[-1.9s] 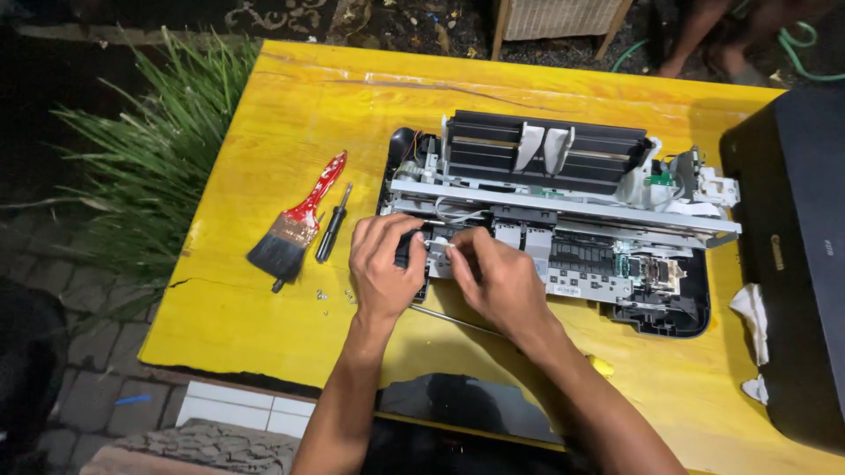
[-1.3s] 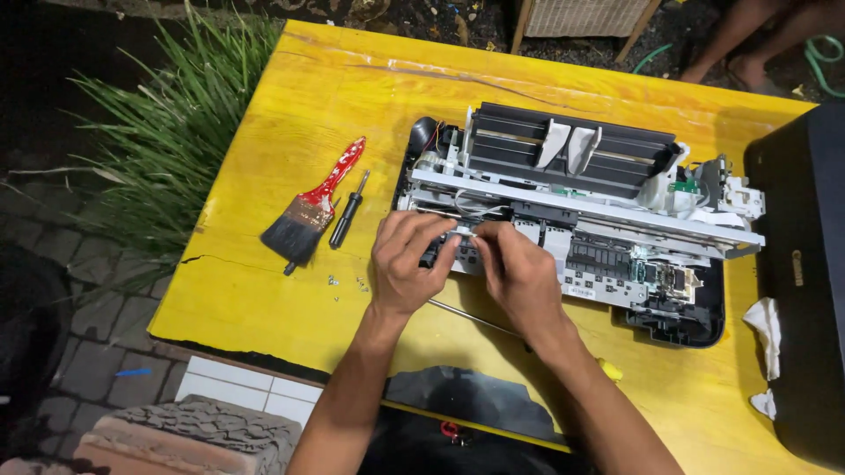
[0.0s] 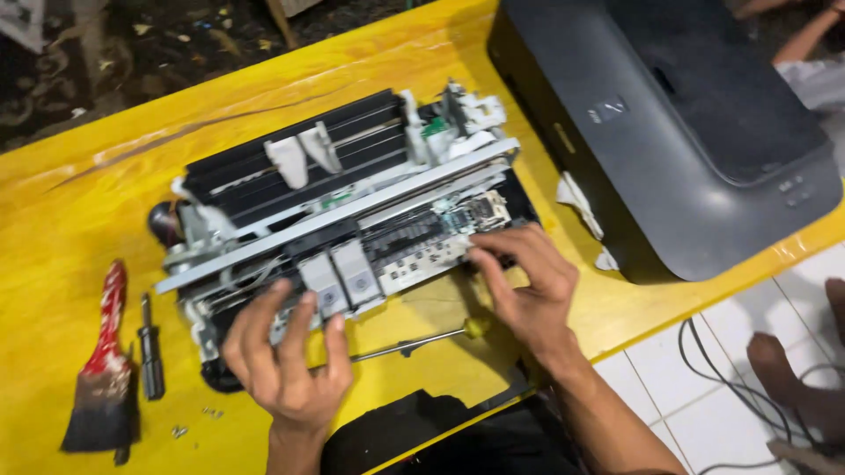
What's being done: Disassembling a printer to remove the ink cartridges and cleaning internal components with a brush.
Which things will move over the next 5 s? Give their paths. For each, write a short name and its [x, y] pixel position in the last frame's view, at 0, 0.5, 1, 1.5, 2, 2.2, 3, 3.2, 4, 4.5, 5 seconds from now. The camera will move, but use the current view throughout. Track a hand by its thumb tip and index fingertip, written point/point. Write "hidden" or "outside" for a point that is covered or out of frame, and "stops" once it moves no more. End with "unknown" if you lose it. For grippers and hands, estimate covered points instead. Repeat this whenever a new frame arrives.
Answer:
small white plastic clip: [461, 243] [645, 156] [608, 119] [612, 117] stops
thin black drive belt: hidden hidden hidden hidden hidden [244, 280] [241, 286] [242, 282] [208, 304] [186, 303] [187, 303]
left hand: [334, 312]/[314, 298] [559, 302]/[576, 287] [527, 283]/[539, 269] [508, 288]/[522, 272] [315, 327]/[320, 317] [180, 329]/[183, 326] [189, 286]/[192, 284] [191, 287]/[194, 287] [154, 298]/[172, 304] [166, 296]/[165, 304] [171, 299]/[173, 305]
right hand: [470, 252]/[472, 245] [664, 164]/[664, 161] [628, 131]/[632, 120] [621, 131]/[624, 119] [362, 243]/[356, 231] [361, 243]/[353, 236] [287, 284]/[277, 283] [292, 282]/[283, 283] [242, 285]/[226, 287] [215, 291]/[221, 290] [212, 295]/[219, 289]

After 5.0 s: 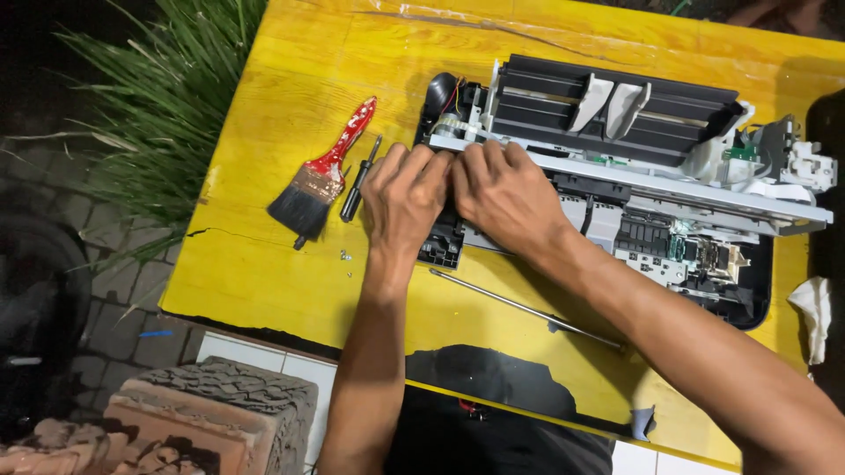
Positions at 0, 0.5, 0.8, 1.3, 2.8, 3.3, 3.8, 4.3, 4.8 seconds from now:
thin black drive belt: [452, 169] [452, 172] [439, 166] [459, 175] [697, 216] [699, 216] [686, 211] [793, 239] [801, 241]
left hand: [444, 157]/[445, 163] [438, 160]/[440, 160] [435, 165]/[432, 165] [454, 181]/[453, 171] [447, 183]/[458, 177] [449, 185]/[458, 176] [766, 245]/[764, 245] [817, 231]/[789, 226] [816, 233]/[801, 229]
right hand: [475, 175]/[477, 175] [473, 179]/[482, 177] [458, 177]/[463, 179] [478, 181]/[484, 185] [773, 239]/[782, 231] [772, 237]/[782, 229] [764, 234]/[775, 227] [772, 232]/[775, 226] [796, 233]/[783, 240]

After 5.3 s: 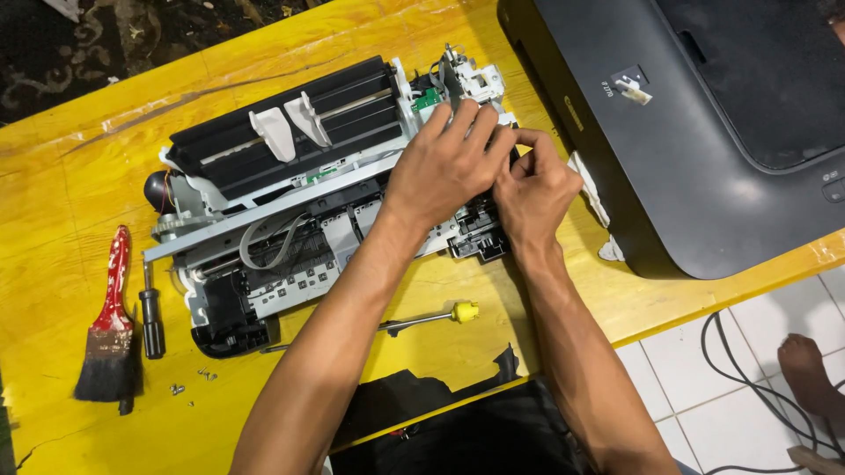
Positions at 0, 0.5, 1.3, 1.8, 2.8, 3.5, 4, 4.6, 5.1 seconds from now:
thin black drive belt: [511, 145] [498, 146] [496, 149] [450, 168] [443, 171] [400, 187] [277, 243] [266, 253] [266, 275]
left hand: [493, 129]/[486, 135] [481, 129]/[478, 132] [471, 143]/[471, 147] [329, 171]/[341, 154] [427, 220]/[442, 197] [305, 308]/[306, 298] [239, 277]/[220, 271] [212, 279]/[206, 271] [220, 301]/[211, 287]
right hand: [503, 141]/[506, 139] [492, 137]/[500, 132] [507, 151]/[509, 150] [517, 153]/[519, 149] [521, 187]/[511, 174] [422, 182]/[416, 174] [395, 199]/[392, 193] [397, 201]/[394, 197] [393, 204]/[387, 198]

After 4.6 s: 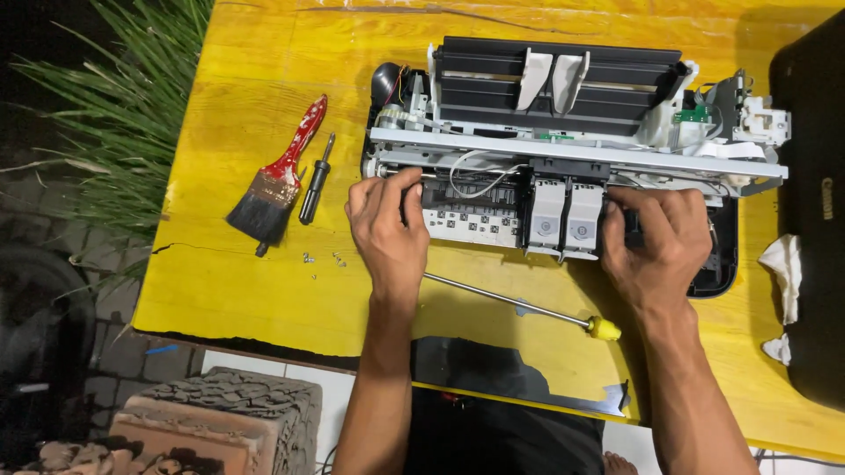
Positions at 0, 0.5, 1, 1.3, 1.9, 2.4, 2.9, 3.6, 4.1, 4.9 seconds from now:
thin black drive belt: [473, 185] [472, 204] [477, 220] [484, 219] [481, 214] [473, 215] [473, 217] [476, 212] [475, 199] [482, 210]
left hand: [417, 184]/[419, 175] [426, 207]/[422, 191] [447, 223]/[449, 205] [444, 226]/[456, 224] [451, 240]/[458, 234] [450, 219]/[459, 220] [451, 225]/[460, 226] [450, 222]/[457, 222] [442, 229]/[440, 205] [423, 213]/[423, 200]
right hand: [617, 198]/[616, 193] [625, 198]/[621, 191] [598, 229]/[609, 203] [564, 250]/[571, 233] [521, 216]/[518, 201] [493, 197]/[494, 202] [480, 215]/[489, 207] [501, 193]/[503, 195] [513, 177]/[513, 180] [492, 206]/[495, 211]

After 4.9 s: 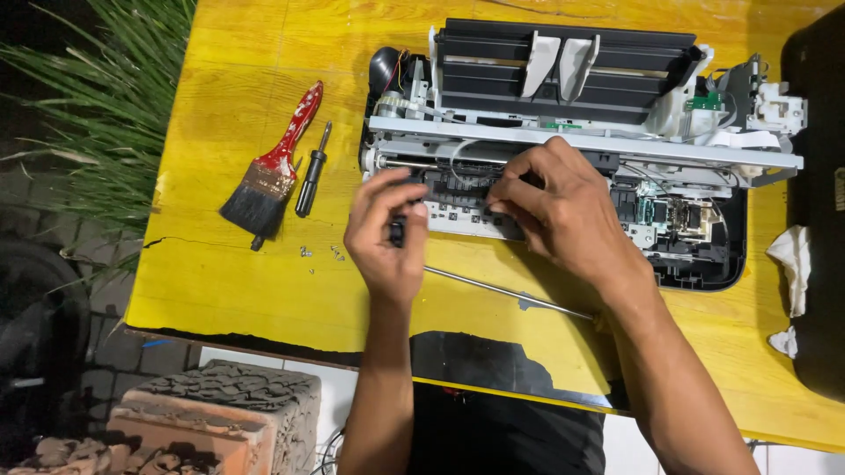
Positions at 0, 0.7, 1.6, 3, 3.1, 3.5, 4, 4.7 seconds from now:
thin black drive belt: [486, 202] [483, 212] [672, 173] [647, 171] [647, 170] [646, 172] [633, 173] [631, 175]
left hand: [425, 205]/[424, 191] [473, 216]/[476, 221] [439, 223]/[442, 219] [527, 201]/[501, 179] [527, 195]/[502, 170] [494, 190]/[504, 170] stops
right hand: [496, 197]/[499, 202] [491, 209]/[503, 215] [762, 193]/[754, 186] [677, 182]/[675, 177] [682, 182]/[680, 178] [676, 191]/[668, 183] [640, 183]/[652, 172] [649, 178]/[647, 171]

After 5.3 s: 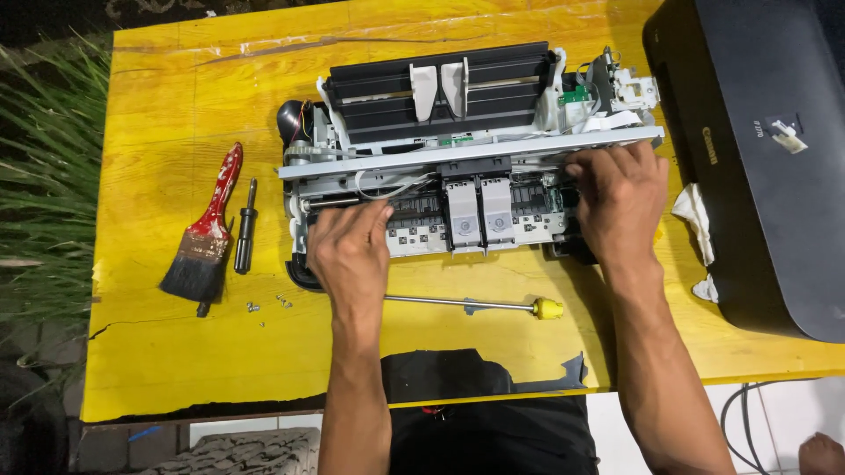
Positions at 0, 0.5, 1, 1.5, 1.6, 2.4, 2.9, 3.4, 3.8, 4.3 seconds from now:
left hand: [382, 209]/[383, 203] [345, 208]/[344, 200] [328, 204]/[319, 187] [324, 213]/[308, 187] [312, 234]/[306, 189] [486, 260]/[465, 212] [480, 257]/[461, 226] [508, 255]/[498, 225] [506, 235]/[500, 222] [516, 171]/[500, 172]
right hand: [575, 163]/[577, 167] [597, 160]/[597, 164] [614, 153]/[616, 154] [608, 156]/[613, 149] [608, 155]/[613, 147] [477, 261]/[501, 187] [475, 259]/[499, 188] [492, 258]/[513, 169] [495, 277]/[498, 182] [494, 271]/[516, 174]

